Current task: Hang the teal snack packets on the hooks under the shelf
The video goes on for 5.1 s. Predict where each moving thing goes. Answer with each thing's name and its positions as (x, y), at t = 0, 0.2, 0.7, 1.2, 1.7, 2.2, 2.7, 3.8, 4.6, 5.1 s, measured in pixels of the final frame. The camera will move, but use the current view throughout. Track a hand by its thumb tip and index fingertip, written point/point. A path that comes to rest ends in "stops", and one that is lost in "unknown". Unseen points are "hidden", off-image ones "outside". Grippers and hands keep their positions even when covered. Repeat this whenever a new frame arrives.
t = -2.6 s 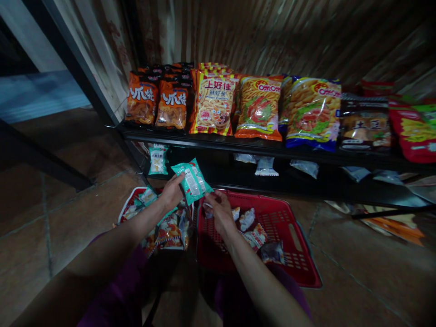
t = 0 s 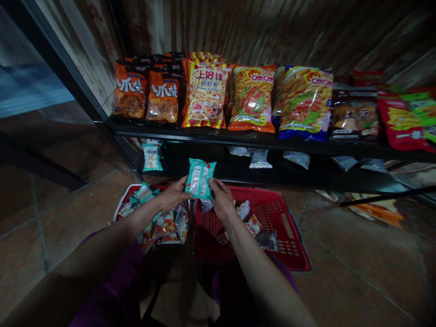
teal snack packet: (200, 179) (199, 178) (199, 177) (199, 177) (199, 178) (200, 178) (199, 180) (199, 177) (196, 182) (186, 178)
left hand: (195, 197)/(198, 176) (195, 196)/(197, 176) (194, 196)/(196, 175) (198, 198)/(197, 175) (198, 200)/(200, 177) (200, 201)/(199, 175) (200, 201)/(200, 178) (198, 195)/(198, 176) (187, 183)/(184, 176) (181, 185)/(175, 174)
right hand: (210, 179)/(211, 179) (206, 181)/(207, 176) (202, 186)/(208, 174) (207, 189)/(209, 170) (203, 186)/(206, 171) (205, 185)/(205, 170) (206, 185)/(204, 171) (204, 181)/(198, 173) (200, 191)/(198, 188) (186, 191)/(190, 182)

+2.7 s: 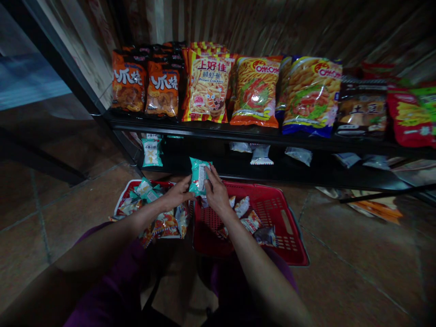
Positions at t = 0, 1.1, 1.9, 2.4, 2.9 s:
teal snack packet: (200, 176) (199, 173) (197, 178) (188, 173) (193, 161)
left hand: (200, 197)/(200, 174) (198, 191)/(198, 172) (188, 179)/(184, 171) (181, 180)/(175, 170) (184, 166)/(181, 158)
right hand: (206, 181)/(204, 167) (205, 177)/(198, 169) (201, 187)/(198, 184) (186, 187)/(190, 178) (192, 167)/(190, 167)

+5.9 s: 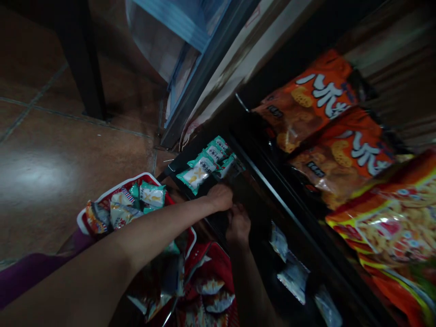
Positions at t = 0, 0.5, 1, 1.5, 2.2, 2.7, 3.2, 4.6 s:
teal snack packet: (170, 245) (170, 245) (170, 245) (178, 246) (255, 311) (269, 320) outside outside
left hand: (230, 201)/(231, 198) (194, 243)/(198, 241) (158, 263)/(165, 235) (171, 265)/(182, 242) (242, 305)/(234, 266) (258, 307)/(244, 277) outside/(246, 282) outside/(247, 321)
right hand: (233, 205)/(236, 201) (218, 290)/(220, 274) (181, 269)/(182, 250) unknown

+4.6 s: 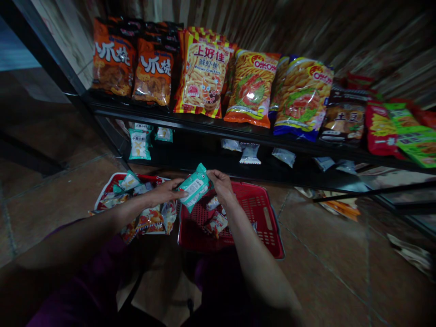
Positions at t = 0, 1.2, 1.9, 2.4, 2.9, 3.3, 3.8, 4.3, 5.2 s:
teal snack packet: (194, 187) (182, 178) (179, 171) (180, 170) (177, 173) (176, 173) (175, 173) (175, 173) (179, 177)
left hand: (189, 195)/(192, 185) (174, 166)/(171, 167) (166, 163)/(160, 163) (164, 159)/(161, 160) (168, 156)/(166, 157) (165, 156)/(162, 157) (163, 154)/(160, 157) (166, 155)/(164, 158) (168, 161)/(163, 163)
right hand: (206, 172)/(205, 176) (201, 173)/(199, 173) (193, 180)/(197, 183) (194, 179)/(198, 181) (193, 180)/(197, 181) (192, 181)/(196, 182) (192, 181)/(193, 182) (195, 178)/(198, 184) (198, 177)/(201, 172)

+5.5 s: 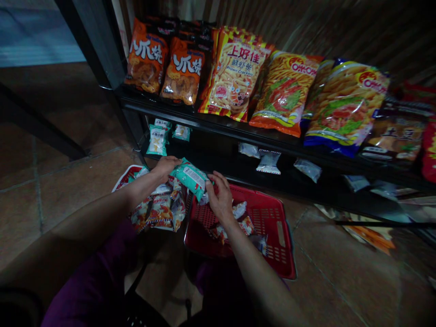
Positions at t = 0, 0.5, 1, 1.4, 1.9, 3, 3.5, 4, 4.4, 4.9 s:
teal snack packet: (191, 177) (187, 181) (204, 170) (211, 174) (215, 174) (215, 176) (213, 173) (205, 182) (197, 183) (194, 180)
left hand: (185, 161)/(181, 162) (188, 164)/(184, 166) (206, 187)/(207, 171) (202, 192)/(209, 178) (204, 189)/(204, 189) (208, 212)/(220, 202) (208, 214)/(222, 203) (194, 164)/(195, 166) (192, 163)/(187, 165) (189, 160)/(186, 162)
right hand: (209, 182)/(207, 176) (189, 200)/(196, 174) (209, 178)/(212, 170) (213, 175)/(223, 168) (221, 173)/(220, 170) (221, 173)/(208, 174) (222, 171)/(209, 172) (214, 173)/(202, 174) (206, 177)/(198, 177) (204, 181)/(199, 177)

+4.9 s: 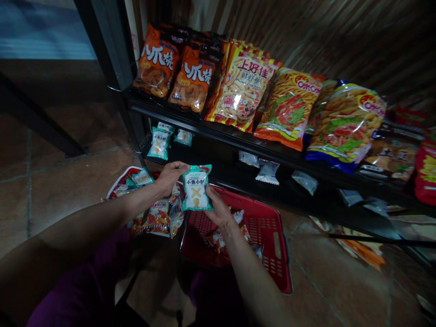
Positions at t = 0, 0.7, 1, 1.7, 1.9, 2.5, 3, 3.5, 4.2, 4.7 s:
teal snack packet: (196, 187) (193, 186) (186, 193) (203, 180) (208, 177) (211, 176) (209, 173) (205, 173) (198, 176) (197, 176)
left hand: (192, 166)/(189, 169) (192, 168)/(193, 168) (192, 171)/(192, 172) (197, 178)/(194, 171) (201, 189)/(199, 184) (198, 191)/(196, 190) (195, 182)/(194, 179) (199, 181)/(194, 177) (194, 179)/(189, 178) (193, 181)/(190, 179)
right hand: (206, 189)/(201, 184) (200, 194)/(199, 186) (195, 199)/(193, 192) (208, 186)/(207, 183) (213, 184)/(211, 182) (215, 182)/(214, 180) (209, 186)/(214, 180) (202, 189)/(206, 181) (196, 193)/(203, 180) (202, 189)/(203, 183)

